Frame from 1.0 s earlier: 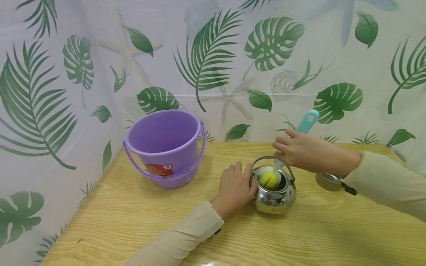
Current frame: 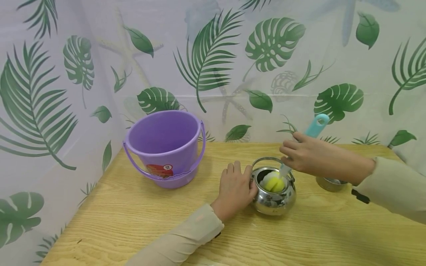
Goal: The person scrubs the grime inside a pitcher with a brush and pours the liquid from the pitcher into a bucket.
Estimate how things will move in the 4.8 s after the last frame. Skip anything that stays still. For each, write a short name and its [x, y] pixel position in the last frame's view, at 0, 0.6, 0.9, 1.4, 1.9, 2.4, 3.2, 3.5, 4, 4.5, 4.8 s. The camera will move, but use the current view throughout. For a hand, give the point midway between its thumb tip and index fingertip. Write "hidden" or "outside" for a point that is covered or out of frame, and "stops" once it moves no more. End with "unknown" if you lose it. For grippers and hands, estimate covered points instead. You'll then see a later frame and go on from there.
sponge brush with teal handle: [292, 157] [286, 158] [283, 156] [288, 156] [289, 158] [286, 158] [284, 156] stops
right hand: [290, 154] [284, 155] [283, 153] [288, 152] [288, 155] [285, 156] [285, 152] [285, 151] [285, 157] [282, 155] [280, 154]

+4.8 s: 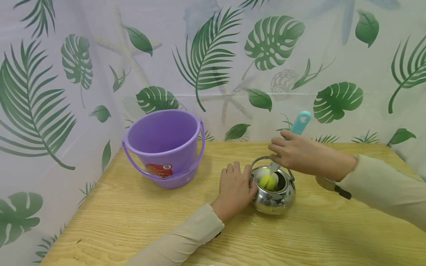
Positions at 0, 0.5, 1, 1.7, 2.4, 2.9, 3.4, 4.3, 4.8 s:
sponge brush with teal handle: [281, 154] [281, 155] [283, 155] [282, 156] [280, 154] [284, 153] [291, 155] [284, 152] [291, 153]
right hand: [280, 153] [277, 148] [283, 152] [283, 155] [278, 152] [284, 151] [290, 153] [285, 154] [290, 155]

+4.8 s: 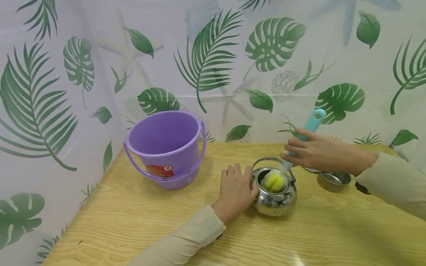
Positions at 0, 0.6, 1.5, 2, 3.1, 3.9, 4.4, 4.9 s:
sponge brush with teal handle: [292, 154] [290, 157] [285, 152] [289, 155] [287, 156] [283, 159] [279, 156] [284, 157]
right hand: [291, 156] [290, 159] [287, 153] [283, 157] [288, 151] [285, 153] [281, 150] [285, 149]

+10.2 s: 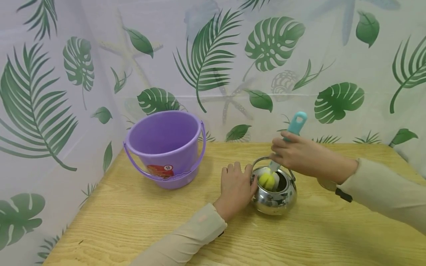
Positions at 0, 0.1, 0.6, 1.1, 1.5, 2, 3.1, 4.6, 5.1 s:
sponge brush with teal handle: [280, 155] [281, 155] [286, 157] [286, 160] [282, 161] [275, 161] [278, 152] [294, 157] [284, 158]
right hand: [281, 152] [282, 152] [288, 152] [290, 154] [285, 156] [279, 152] [280, 159] [290, 153] [287, 148]

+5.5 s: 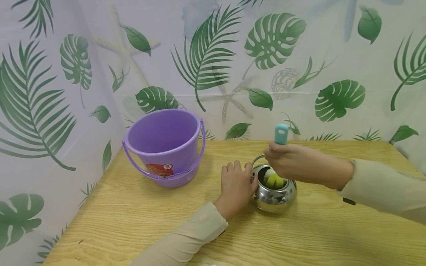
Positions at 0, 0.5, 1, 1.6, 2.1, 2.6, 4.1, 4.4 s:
sponge brush with teal handle: [277, 160] [277, 153] [302, 154] [321, 154] [335, 160] [343, 176] [348, 178] [351, 178]
right hand: [281, 149] [281, 156] [297, 158] [312, 154] [326, 157] [336, 172] [342, 174] [345, 175]

